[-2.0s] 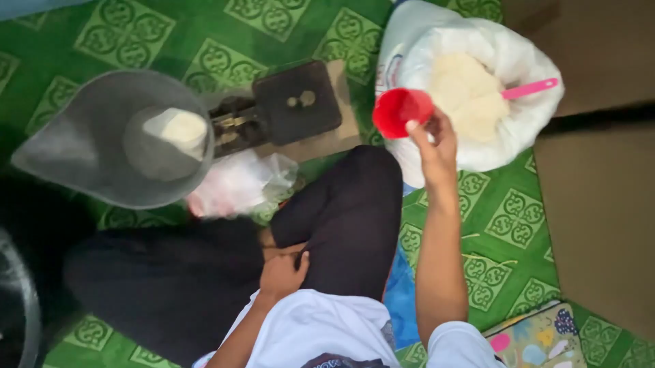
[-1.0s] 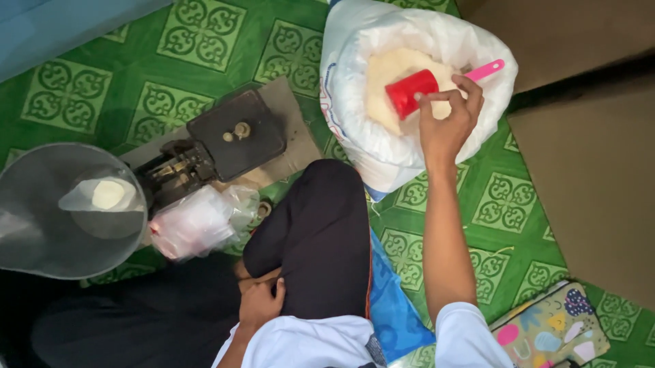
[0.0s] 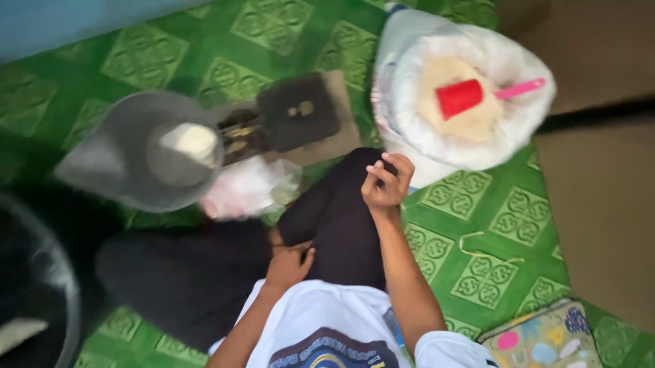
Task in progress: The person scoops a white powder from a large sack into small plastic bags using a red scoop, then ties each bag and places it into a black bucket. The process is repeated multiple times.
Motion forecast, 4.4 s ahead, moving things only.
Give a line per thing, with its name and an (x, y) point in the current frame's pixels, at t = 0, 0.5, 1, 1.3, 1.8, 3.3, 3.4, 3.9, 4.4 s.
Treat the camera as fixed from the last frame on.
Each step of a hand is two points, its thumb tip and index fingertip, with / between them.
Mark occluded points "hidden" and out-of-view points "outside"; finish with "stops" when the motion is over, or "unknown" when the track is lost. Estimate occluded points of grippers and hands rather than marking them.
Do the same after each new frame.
small clear plastic bag of white powder: (192, 142) (192, 142) (198, 142) (211, 140) (172, 157) (202, 141) (204, 141) (205, 138) (204, 144)
left hand: (314, 250)/(306, 252) (244, 215)/(243, 215) (174, 148)/(156, 145) (182, 147)/(167, 140) (141, 167)/(135, 160) (195, 145)/(168, 132) (195, 147)/(167, 132) (196, 149)/(166, 129) (189, 139)/(168, 122)
right hand: (379, 160)/(368, 168) (247, 148)/(243, 139) (212, 137)/(234, 150) (223, 143)/(232, 148) (171, 162)/(184, 162) (196, 129)/(189, 113) (194, 133)/(187, 119) (195, 117)/(187, 123) (196, 175)/(195, 153)

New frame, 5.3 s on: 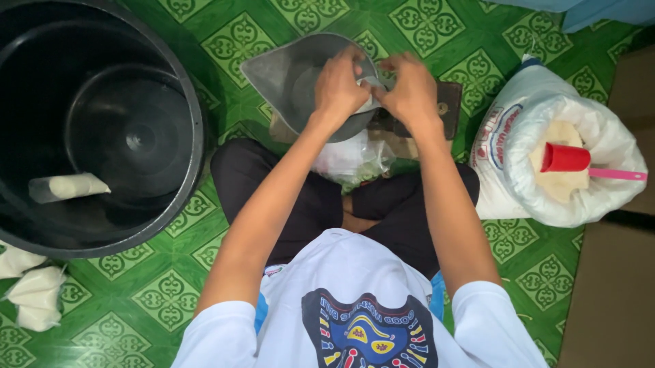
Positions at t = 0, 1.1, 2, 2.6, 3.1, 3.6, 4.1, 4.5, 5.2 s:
red plastic scoop cup: (565, 158) (565, 158) (565, 158) (565, 158) (571, 155) (616, 147) (575, 135) (609, 148) (573, 157)
left hand: (360, 82)/(362, 62) (342, 98)/(338, 79) (445, 198)/(420, 181) (449, 189)/(426, 176) (451, 187)/(428, 174) stops
right hand: (373, 86)/(382, 65) (378, 87)/(379, 81) (466, 168)/(473, 155) (572, 160)/(621, 151) (557, 160)/(601, 155) (605, 156)/(650, 143) (561, 144)/(606, 131) (594, 157)/(653, 142) (569, 157)/(594, 162)

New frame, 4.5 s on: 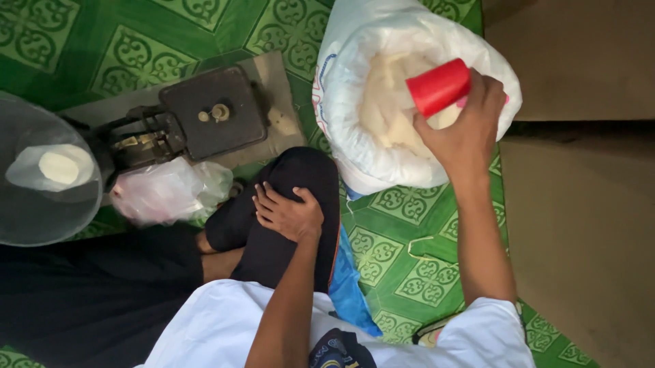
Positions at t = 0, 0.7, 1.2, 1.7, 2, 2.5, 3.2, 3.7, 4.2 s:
red plastic scoop cup: (438, 87) (423, 98) (423, 109) (431, 113) (428, 114) (417, 112) (396, 106) (275, 110) (94, 138)
left hand: (295, 190)/(265, 184) (296, 190)/(265, 184) (294, 192)/(264, 187) (294, 193)/(263, 187) (295, 193)/(263, 187) (294, 192)/(263, 185) (298, 195)/(266, 187) (310, 222)/(274, 196) (245, 276)/(240, 251)
right hand: (415, 113)/(470, 72) (410, 106)/(438, 104) (437, 108)/(441, 115) (455, 108)/(435, 111) (451, 109)/(434, 123) (434, 113)/(434, 122) (408, 117)/(419, 97) (266, 141)/(286, 104) (68, 184)/(71, 132)

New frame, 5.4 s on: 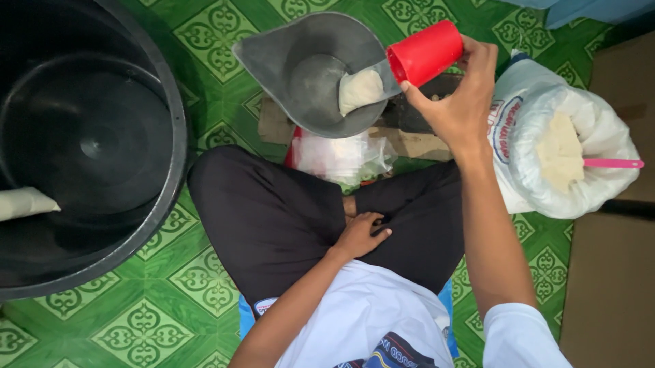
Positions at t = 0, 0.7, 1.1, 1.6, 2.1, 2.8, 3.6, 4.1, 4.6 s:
red plastic scoop cup: (425, 54) (423, 52) (426, 55) (435, 51) (421, 55) (419, 57) (426, 60) (435, 66) (433, 67)
left hand: (390, 230)/(384, 217) (390, 231)/(384, 217) (391, 230)/(385, 218) (391, 229)/(385, 216) (390, 229)/(385, 216) (390, 229)/(385, 216) (363, 120)/(360, 112) (372, 84)/(368, 70) (368, 71)/(363, 73)
right hand: (406, 80)/(455, 42) (403, 78)/(453, 40) (413, 77)/(458, 44) (424, 73)/(468, 39) (403, 80)/(454, 45) (400, 82)/(450, 48) (426, 72)/(454, 54) (439, 75)/(460, 61) (436, 77)/(456, 60)

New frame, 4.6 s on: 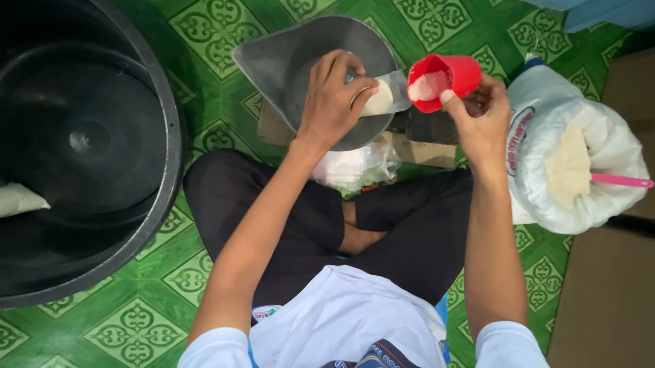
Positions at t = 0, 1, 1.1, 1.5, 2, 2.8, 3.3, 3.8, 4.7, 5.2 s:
left hand: (375, 85)/(369, 87) (379, 96)/(375, 102) (383, 96)/(378, 103) (396, 90)/(392, 96) (370, 198)/(367, 205) (372, 233)/(374, 227) stops
right hand: (447, 93)/(469, 75) (451, 96)/(474, 79) (452, 94)/(475, 78) (452, 96)/(475, 79) (440, 95)/(486, 70) (415, 100)/(475, 74) (442, 92)/(474, 73) (447, 94)/(472, 77) (427, 100)/(481, 74) (414, 100)/(476, 74)

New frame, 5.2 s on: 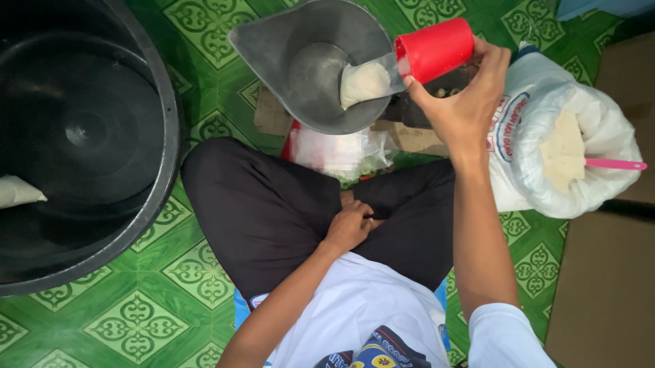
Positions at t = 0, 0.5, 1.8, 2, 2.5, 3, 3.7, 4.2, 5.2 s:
red plastic scoop cup: (434, 51) (433, 51) (444, 57) stops
left hand: (369, 220)/(371, 214) (370, 220)/(371, 215) (369, 220)/(371, 215) (369, 220)/(371, 215) (369, 220)/(372, 214) (369, 220)/(371, 215) (368, 220)/(371, 216) (370, 220)/(372, 214) (343, 167)/(349, 136)
right hand: (410, 76)/(470, 48) (408, 74)/(468, 49) (445, 70)/(473, 52) stops

